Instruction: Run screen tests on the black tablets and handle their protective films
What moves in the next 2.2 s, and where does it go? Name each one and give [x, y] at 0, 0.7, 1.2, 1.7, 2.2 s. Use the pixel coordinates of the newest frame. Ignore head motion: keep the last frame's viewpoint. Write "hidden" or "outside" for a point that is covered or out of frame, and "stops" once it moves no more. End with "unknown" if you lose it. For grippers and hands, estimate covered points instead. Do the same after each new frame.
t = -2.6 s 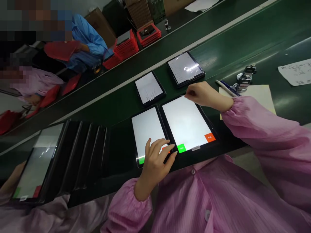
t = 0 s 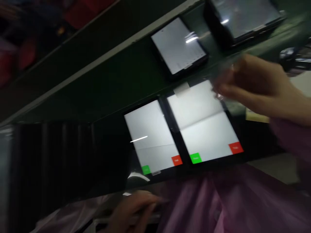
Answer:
clear protective film with label: [197, 104] [211, 118] stops
clear protective film with label: [152, 137] [140, 162] [159, 141] [139, 77] [137, 83]

